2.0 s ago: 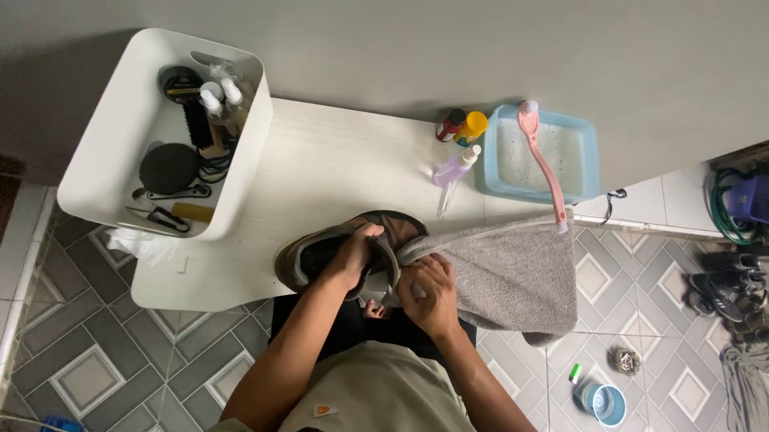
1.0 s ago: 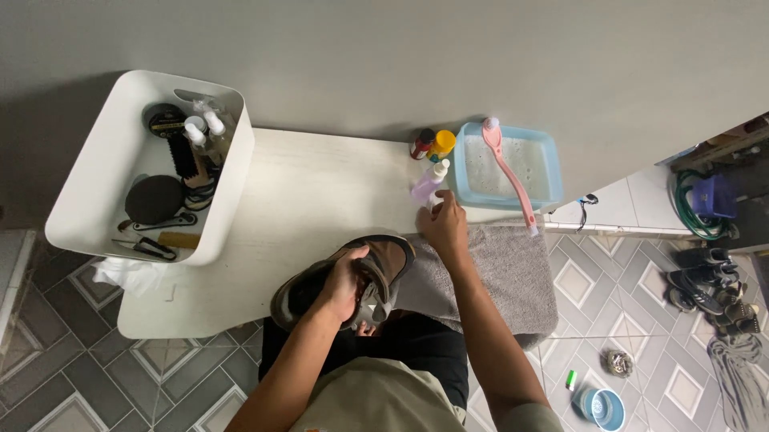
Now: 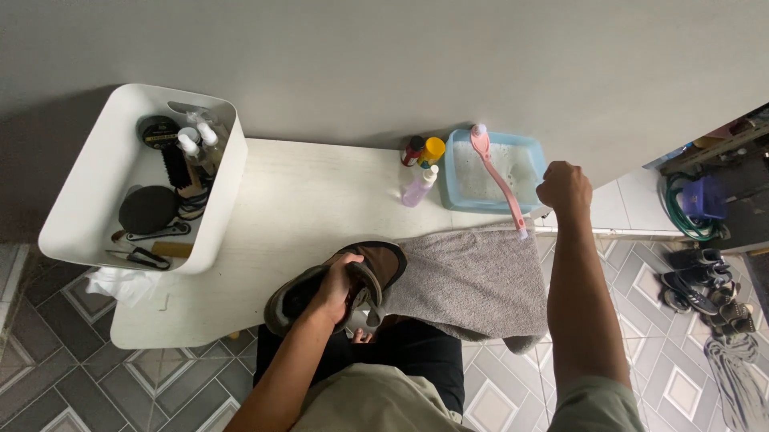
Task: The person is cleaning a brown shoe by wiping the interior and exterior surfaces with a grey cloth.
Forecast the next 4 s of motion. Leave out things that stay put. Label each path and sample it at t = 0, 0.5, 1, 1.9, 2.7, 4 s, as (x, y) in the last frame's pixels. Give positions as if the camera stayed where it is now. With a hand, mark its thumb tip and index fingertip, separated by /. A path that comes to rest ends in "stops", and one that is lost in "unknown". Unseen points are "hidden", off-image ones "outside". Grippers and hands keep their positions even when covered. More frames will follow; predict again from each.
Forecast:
clear toothbrush: (532, 179) (544, 174) (545, 205) (404, 275) (412, 270) (394, 259)
left hand: (363, 261)/(366, 268) (363, 261)/(366, 268) (359, 257)/(371, 264) (354, 258)/(336, 265) (351, 253)/(336, 260) (360, 264)/(365, 274)
right hand: (552, 189)/(547, 180) (564, 193)/(560, 186) (561, 231)/(556, 217) (429, 287)/(421, 289) (432, 279)/(423, 275) (412, 278)/(400, 269)

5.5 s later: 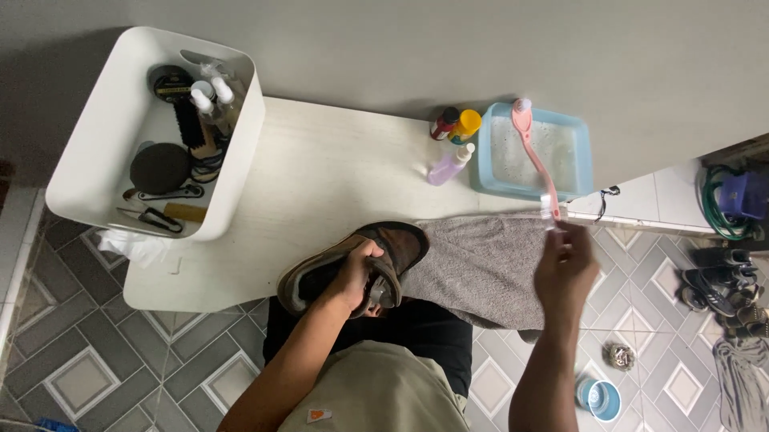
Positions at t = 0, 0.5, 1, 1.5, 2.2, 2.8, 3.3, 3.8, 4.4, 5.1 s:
clear toothbrush: (548, 216) (405, 256) (404, 243) (407, 230) (433, 258) (425, 275) (421, 279) (424, 270) (433, 254) (419, 242)
left hand: (384, 246)/(380, 259) (386, 253)/(378, 253) (390, 266)/(379, 267) (389, 264)/(382, 266) (380, 248)/(381, 253) stops
right hand: (555, 234)/(557, 223) (427, 277)/(418, 273) (427, 262)/(417, 256) (428, 251)/(419, 245) (453, 275)/(448, 267) (443, 285)/(435, 281) (442, 291)/(432, 286) (440, 282)/(432, 280) (449, 266)/(441, 261) (442, 261)/(433, 252)

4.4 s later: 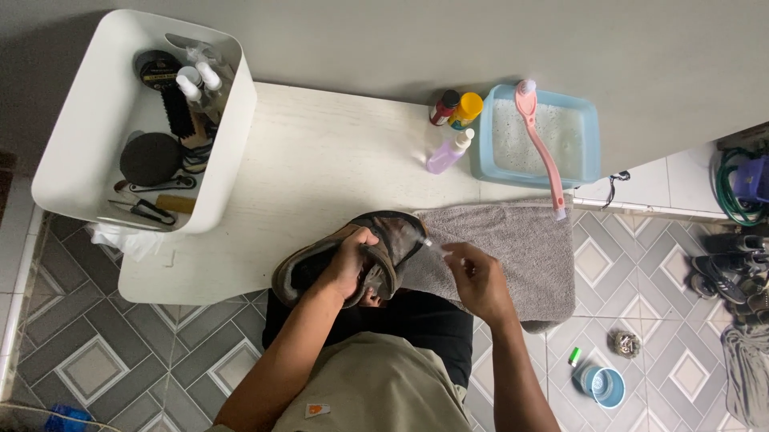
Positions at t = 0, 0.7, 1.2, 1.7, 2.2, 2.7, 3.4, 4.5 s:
brown shoe: (350, 257) (351, 257) (352, 257) (324, 253) (343, 266) (354, 252) (358, 254) (356, 239)
clear toothbrush: (433, 246) (418, 234) (416, 170) (396, 164) stops
left hand: (377, 235)/(379, 247) (376, 234)/(381, 246) (379, 233)/(382, 244) (353, 245)/(351, 245) (388, 256)/(388, 258) (404, 234)/(404, 240) (407, 239)/(404, 243) (389, 210)/(396, 215)
right hand: (449, 259)/(440, 254) (441, 254)/(432, 245) (436, 210)/(427, 185) (393, 253)/(404, 220) (430, 250)/(431, 243) (413, 243)/(402, 239) (450, 262)/(441, 251) (435, 252)/(450, 227)

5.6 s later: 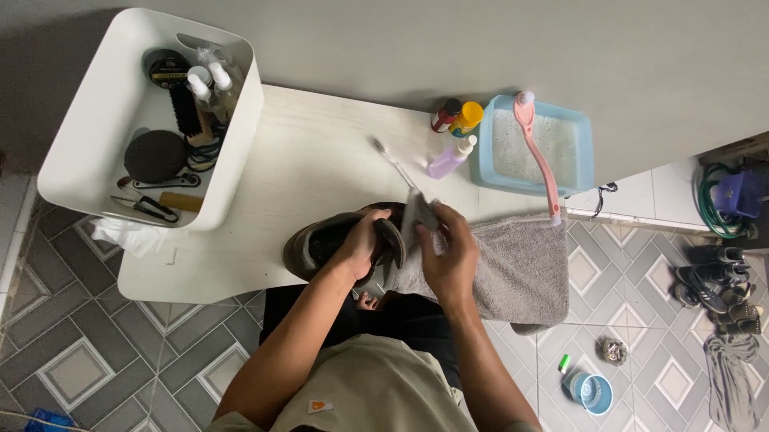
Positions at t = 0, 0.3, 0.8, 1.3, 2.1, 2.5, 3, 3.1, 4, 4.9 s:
brown shoe: (348, 242) (351, 245) (357, 242) (347, 246) (346, 251) (351, 249) (351, 250) (350, 248) (360, 231) (374, 248)
grey cloth: (493, 266) (491, 269) (494, 268) (488, 265) (492, 268) (493, 269) (496, 268) (495, 268) (514, 282) (471, 357)
left hand: (390, 212)/(397, 222) (394, 214)/(396, 221) (393, 209)/(393, 217) (402, 213)/(403, 222) (402, 232)/(399, 234) (406, 234)/(399, 236) (402, 233)/(398, 236) (404, 228)/(400, 233) (385, 190)/(393, 215) (387, 403)/(363, 400)
right hand: (420, 226)/(432, 209) (401, 240)/(401, 233) (425, 262)/(417, 261) (407, 235)/(404, 227) (404, 228)/(399, 220) (413, 261)/(406, 256) (428, 229)/(417, 224) (407, 232)/(401, 230) (497, 319)/(487, 317) (398, 378)/(387, 373)

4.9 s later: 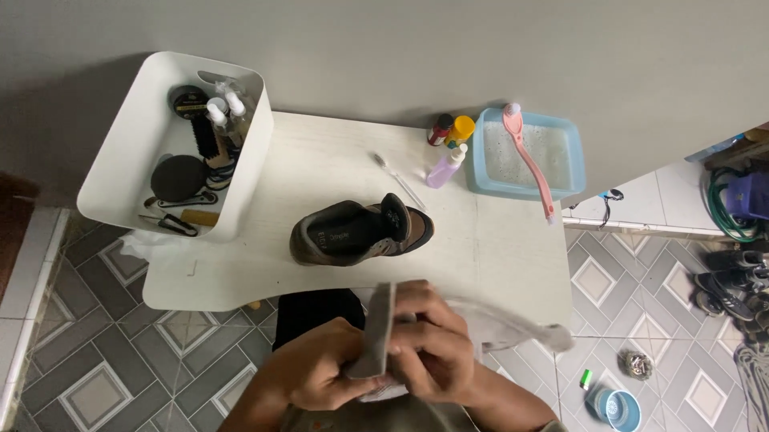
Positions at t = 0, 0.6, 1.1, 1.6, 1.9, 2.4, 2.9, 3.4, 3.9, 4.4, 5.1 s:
brown shoe: (361, 232) (361, 232) (370, 224) (372, 239) (372, 246) (370, 247) (368, 261) (359, 261) (362, 274) (364, 287) (377, 281)
grey cloth: (463, 326) (332, 284) (376, 305) (384, 309) (390, 311) (393, 305) (412, 325) stops
left hand: (390, 381)/(368, 382) (267, 219)/(299, 193) (381, 226)/(385, 221) (383, 239)/(380, 236) (396, 240)/(398, 237) (379, 216)/(399, 217) (383, 265)/(392, 269) (416, 261)/(397, 275) (415, 288)/(396, 278) (421, 329)/(420, 271) (433, 315)/(425, 303)
right hand: (396, 345)/(386, 345) (391, 341)/(386, 339) (409, 285)/(419, 259) (407, 219)/(412, 212) (408, 233)/(409, 229) (438, 267)/(451, 193) (467, 252)/(414, 212) (467, 249)/(421, 223) (474, 247)/(441, 232) (490, 277)/(459, 249) (495, 258)/(466, 237)

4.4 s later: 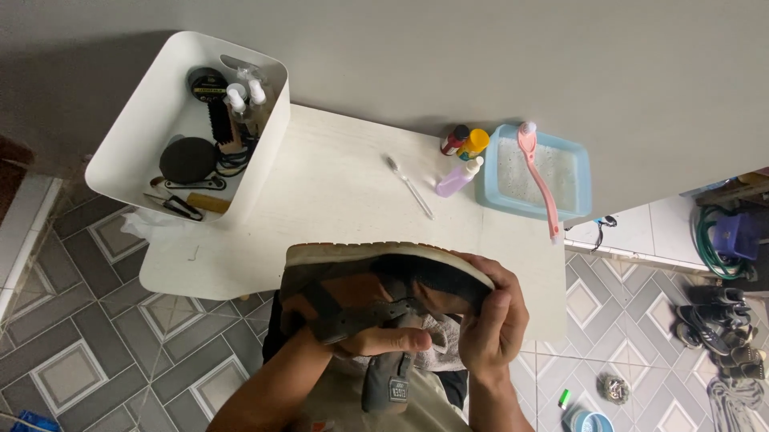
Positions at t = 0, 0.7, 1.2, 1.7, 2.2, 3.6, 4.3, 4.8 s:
brown shoe: (382, 294) (392, 287) (384, 274) (387, 279) (358, 252) (339, 285) (345, 284) (355, 298)
grey cloth: (437, 341) (437, 341) (437, 341) (437, 341) (417, 337) (416, 274) (435, 284) (438, 270)
left hand: (433, 341)/(430, 281) (444, 327)/(432, 314) (422, 280)/(437, 276) (407, 301)/(427, 285) (385, 246)/(378, 291) (380, 254)/(409, 253) (403, 299)/(391, 253) (414, 317)/(397, 273)
right hand: (505, 295)/(473, 263) (509, 276)/(480, 252) (507, 260)/(475, 232) (447, 266)/(469, 237) (450, 326)/(449, 329) (413, 296)/(412, 297) (435, 288)/(433, 299) (433, 278)/(431, 275)

